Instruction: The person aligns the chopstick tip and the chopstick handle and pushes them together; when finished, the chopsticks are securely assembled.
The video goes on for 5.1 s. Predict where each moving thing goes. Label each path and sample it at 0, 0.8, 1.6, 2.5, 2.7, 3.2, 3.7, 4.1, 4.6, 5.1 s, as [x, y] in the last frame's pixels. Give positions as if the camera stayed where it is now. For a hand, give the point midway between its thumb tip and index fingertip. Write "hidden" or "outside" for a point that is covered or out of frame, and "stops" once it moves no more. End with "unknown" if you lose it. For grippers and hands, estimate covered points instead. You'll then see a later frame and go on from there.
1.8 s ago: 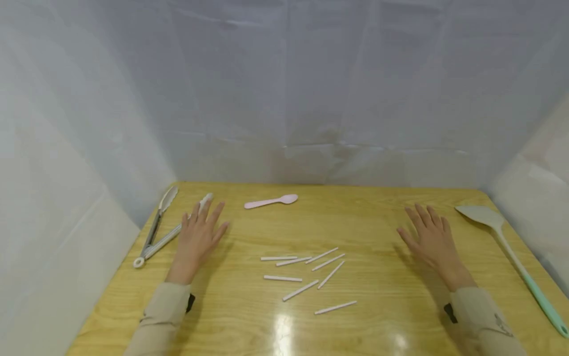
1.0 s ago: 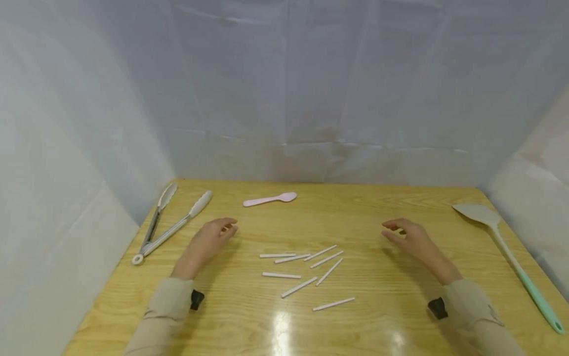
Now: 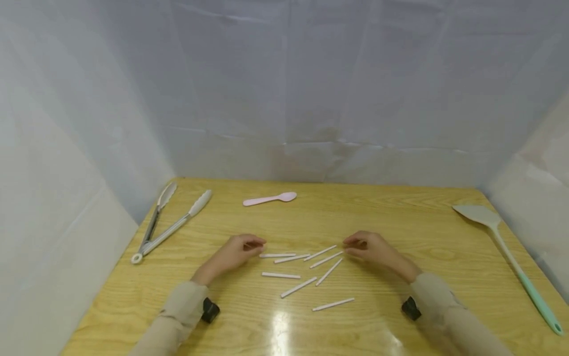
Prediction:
pale pink chopstick handle: [277, 255] [277, 255] [278, 255] [278, 254] [278, 254] [278, 250] [278, 240] [280, 238] stops
pale pink chopstick tip: [321, 253] [321, 253] [320, 252] [319, 253] [318, 252] [321, 245] [318, 236] stops
left hand: [257, 243] [265, 249] [271, 254] [269, 252] [268, 252] [269, 248] [269, 238] [272, 236] stops
right hand: [336, 246] [323, 243] [314, 248] [315, 249] [315, 249] [316, 243] [315, 236] stops

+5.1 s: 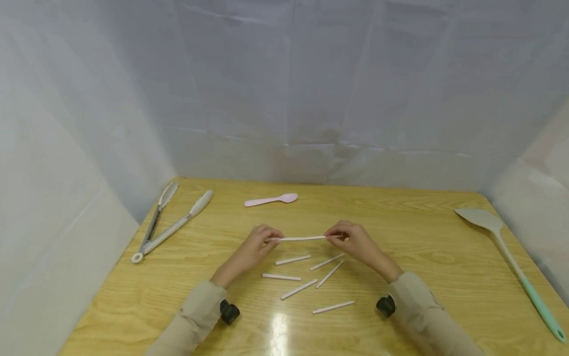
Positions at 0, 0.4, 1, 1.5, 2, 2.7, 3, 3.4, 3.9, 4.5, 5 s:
pale pink chopstick handle: [284, 239] [285, 238] [286, 237] [289, 233] [290, 232] [290, 230] [288, 230] [286, 229] [288, 225] stops
pale pink chopstick tip: [319, 237] [319, 238] [318, 237] [319, 232] [321, 232] [320, 231] [319, 231] [320, 229] [322, 225] stops
left hand: [275, 237] [277, 235] [278, 236] [279, 232] [281, 231] [280, 229] [280, 228] [278, 229] [277, 224] stops
right hand: [318, 236] [315, 237] [315, 237] [315, 232] [317, 231] [316, 230] [316, 231] [316, 230] [321, 224] stops

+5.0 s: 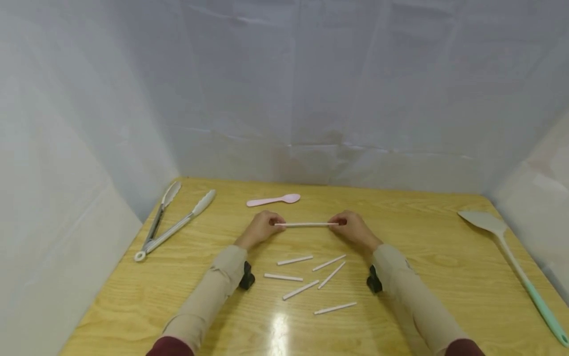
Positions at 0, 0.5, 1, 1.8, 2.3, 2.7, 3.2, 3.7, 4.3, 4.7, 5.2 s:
pale pink chopstick handle: [295, 260] [295, 260] [295, 260] [295, 260] [295, 260] [295, 260] [295, 260] [295, 260] [295, 259] [297, 262] [296, 244]
pale pink chopstick tip: [330, 262] [330, 262] [330, 262] [330, 262] [330, 262] [330, 262] [330, 262] [330, 262] [327, 263] [328, 263] [329, 245]
left hand: [279, 224] [278, 225] [278, 224] [279, 223] [279, 223] [280, 234] [284, 248] [287, 253] [288, 258] [288, 258] [286, 243]
right hand: [321, 224] [321, 224] [321, 224] [321, 224] [320, 225] [322, 233] [325, 249] [321, 255] [321, 258] [322, 259] [323, 243]

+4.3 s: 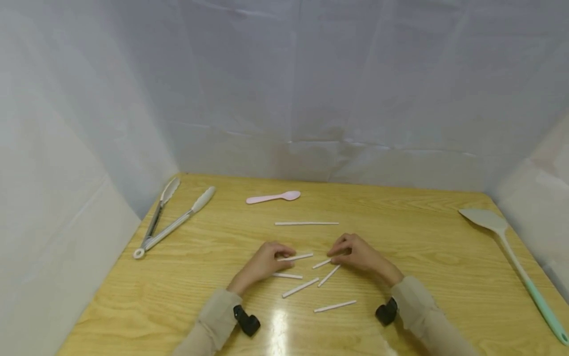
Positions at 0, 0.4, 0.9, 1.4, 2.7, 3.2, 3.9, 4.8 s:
pale pink chopstick handle: [295, 257] [297, 260] [295, 242] [296, 238] stops
pale pink chopstick tip: [327, 261] [328, 261] [329, 243] [329, 234] [327, 236] stops
left hand: [288, 256] [288, 256] [286, 241] [287, 236] stops
right hand: [321, 256] [322, 257] [323, 241] [324, 233] [323, 235] [323, 236] stops

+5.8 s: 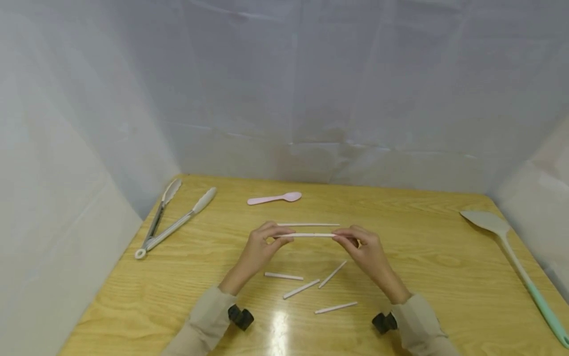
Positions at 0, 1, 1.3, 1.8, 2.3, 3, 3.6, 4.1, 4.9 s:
left hand: [286, 235] [288, 233] [290, 227] [292, 233] [291, 235] [285, 231] [276, 224] [277, 225] [277, 231]

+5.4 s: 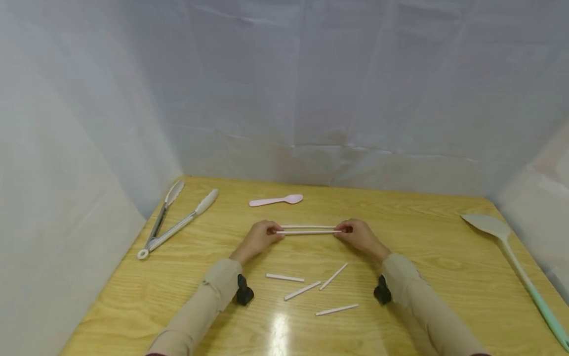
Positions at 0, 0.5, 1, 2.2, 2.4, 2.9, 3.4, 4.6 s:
left hand: [277, 232] [276, 232] [275, 232] [282, 235] [282, 239] [278, 257] [278, 271] [276, 272]
right hand: [326, 231] [325, 229] [326, 230] [326, 234] [328, 238] [327, 259] [325, 271] [326, 271]

